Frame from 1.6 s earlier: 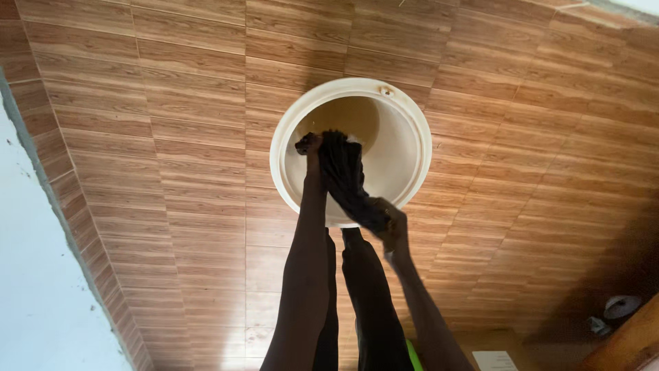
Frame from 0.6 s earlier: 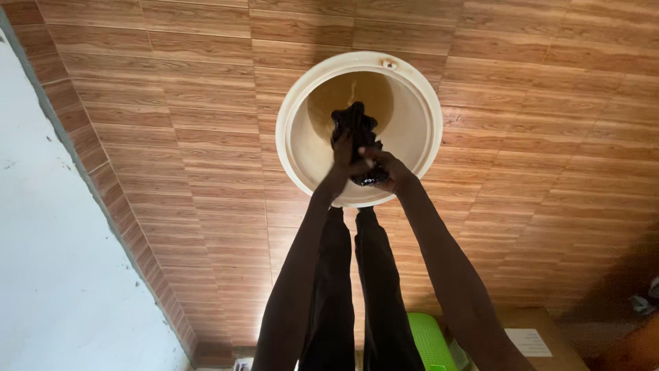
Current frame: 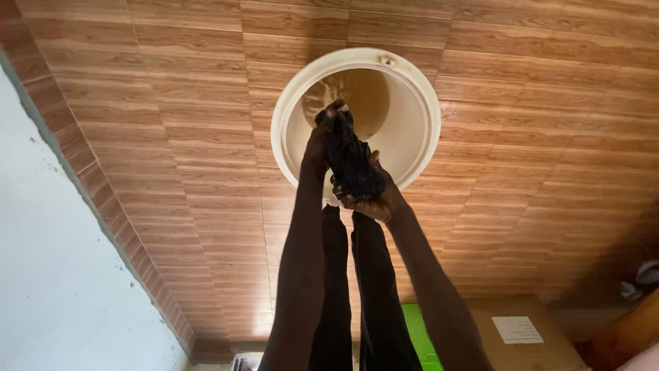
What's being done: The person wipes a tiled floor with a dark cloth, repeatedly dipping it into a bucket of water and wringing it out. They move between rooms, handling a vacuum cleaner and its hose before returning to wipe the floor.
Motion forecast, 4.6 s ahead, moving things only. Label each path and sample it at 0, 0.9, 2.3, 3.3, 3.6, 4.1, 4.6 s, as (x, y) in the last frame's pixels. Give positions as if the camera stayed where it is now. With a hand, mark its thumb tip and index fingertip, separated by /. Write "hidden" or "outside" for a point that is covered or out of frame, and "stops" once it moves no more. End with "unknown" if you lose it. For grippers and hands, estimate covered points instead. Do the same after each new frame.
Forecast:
dark cloth: (351, 158) (356, 110) (486, 224) outside outside outside outside
left hand: (331, 111)/(343, 102) (359, 112)/(353, 102) (486, 233)/(490, 227) outside outside outside outside
right hand: (376, 151)/(335, 165) (334, 151)/(374, 121) (485, 248)/(481, 230) outside outside outside outside

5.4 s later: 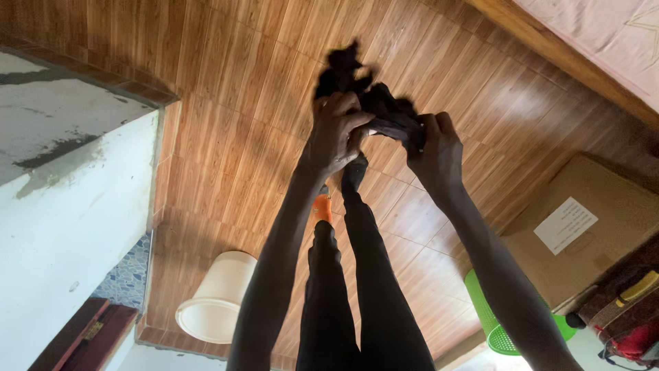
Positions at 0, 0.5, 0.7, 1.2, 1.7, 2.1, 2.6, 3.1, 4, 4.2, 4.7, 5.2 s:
dark cloth: (376, 103) (345, 55) (323, 36) outside (315, 4) (307, 15) outside outside (421, 7) (449, 48) (457, 51) (467, 49)
left hand: (369, 132)/(373, 119) (293, 87)/(298, 70) (232, 41)/(233, 26) (192, 10)/outside (298, 29)/outside (323, 76)/(315, 49) outside outside (399, 67)/(410, 47) (413, 95)/(429, 83) (433, 64)/(436, 36) (449, 83)/(455, 60)
right hand: (412, 141)/(418, 125) (417, 77)/(415, 76) (389, 70)/(400, 46) (391, 1)/outside (340, 33)/outside (326, 91)/(338, 66) outside outside (456, 44)/(464, 21) (456, 111)/(473, 92) (455, 74)/(477, 56) (466, 79)/(476, 67)

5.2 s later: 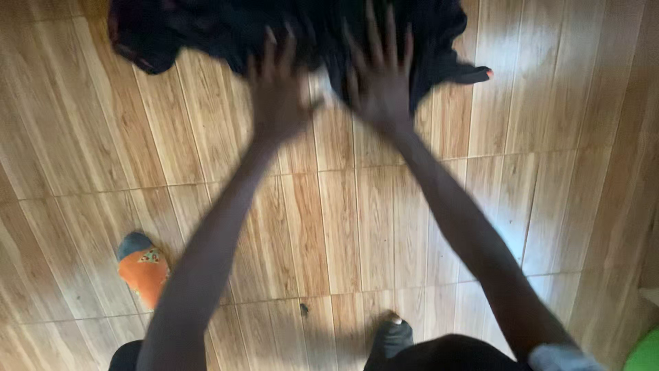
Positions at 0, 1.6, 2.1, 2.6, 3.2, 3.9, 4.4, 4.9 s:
dark cloth: (314, 29) (554, 74) (545, 216) (409, 98) (448, 128) (540, 213) (358, 118) (326, 194)
left hand: (330, 101)/(312, 60) (516, 81)/(532, 41) (460, 244)/(510, 224) (310, 63)/(334, 22) (457, 169)/(438, 132) (465, 215)/(496, 200) (272, 112)/(287, 57) (345, 261)/(325, 218)
right hand: (355, 77)/(358, 47) (602, 99)/(626, 69) (462, 247)/(491, 244) (315, 117)/(350, 80) (487, 177)/(508, 143) (432, 226)/(475, 228) (272, 127)/(299, 83) (374, 239)/(380, 196)

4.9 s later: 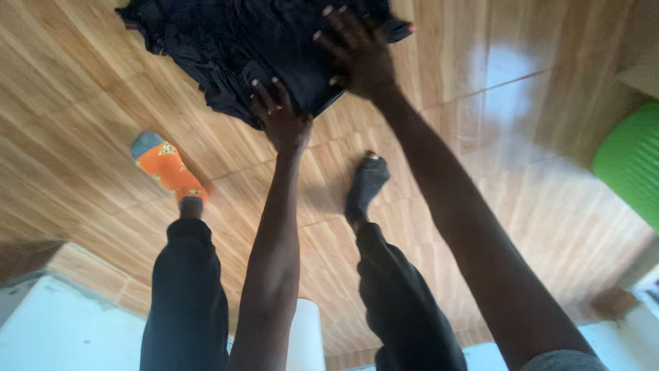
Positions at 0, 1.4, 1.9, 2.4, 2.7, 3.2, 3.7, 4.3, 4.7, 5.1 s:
dark cloth: (268, 46) (232, 162) (268, 172) (315, 177) (382, 161) (417, 183) (418, 163) (417, 164) (528, 201) (504, 235)
left hand: (310, 112)/(277, 73) (204, 209)/(187, 184) (268, 220)/(240, 203) (347, 183)/(318, 179) (373, 192)/(354, 174) (392, 232)/(403, 201) (370, 192)/(380, 161) (427, 213)/(415, 187) (505, 235)/(523, 208) (472, 247)/(492, 232)
right hand: (326, 82)/(316, 31) (259, 161)/(249, 132) unknown

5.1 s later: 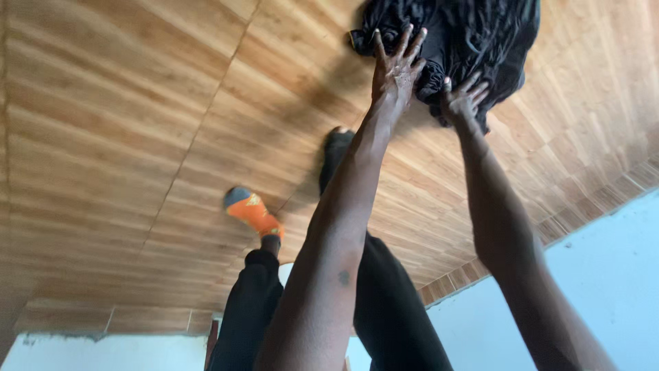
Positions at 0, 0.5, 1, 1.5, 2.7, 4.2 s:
dark cloth: (461, 46) (301, 80) (179, 183) (300, 108) (240, 206) (406, 196)
left hand: (406, 101)/(426, 56) (215, 94)/(196, 59) (216, 202)/(196, 196) (351, 157)/(313, 133) (255, 255)/(238, 254) (376, 224)/(365, 206)
right hand: (442, 72)/(486, 62) (237, 101)/(261, 55) (208, 177)/(184, 153) (374, 93)/(360, 59) (261, 230)/(243, 224) (369, 212)/(388, 192)

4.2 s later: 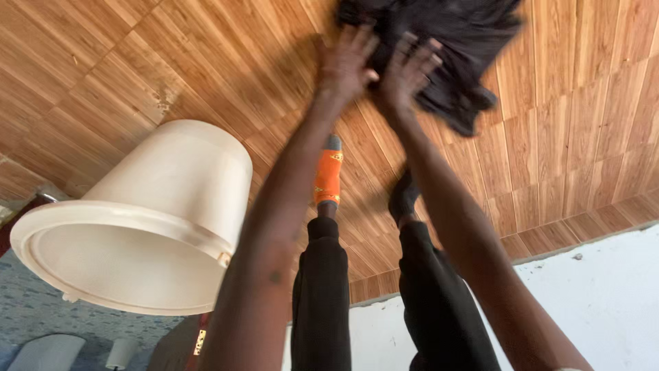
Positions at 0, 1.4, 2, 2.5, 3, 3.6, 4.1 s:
dark cloth: (443, 41) (542, 150) (497, 147) (357, 115) (411, 140) (426, 166) (391, 155)
left hand: (378, 77)/(375, 33) (527, 173)/(523, 132) (433, 102)/(412, 82) (346, 148)/(319, 123) (444, 186)/(432, 153) (401, 156)/(424, 137) (337, 104)/(354, 109)
right hand: (365, 81)/(414, 38) (547, 165)/(570, 149) (429, 129)/(475, 107) (394, 147)/(398, 119) unknown

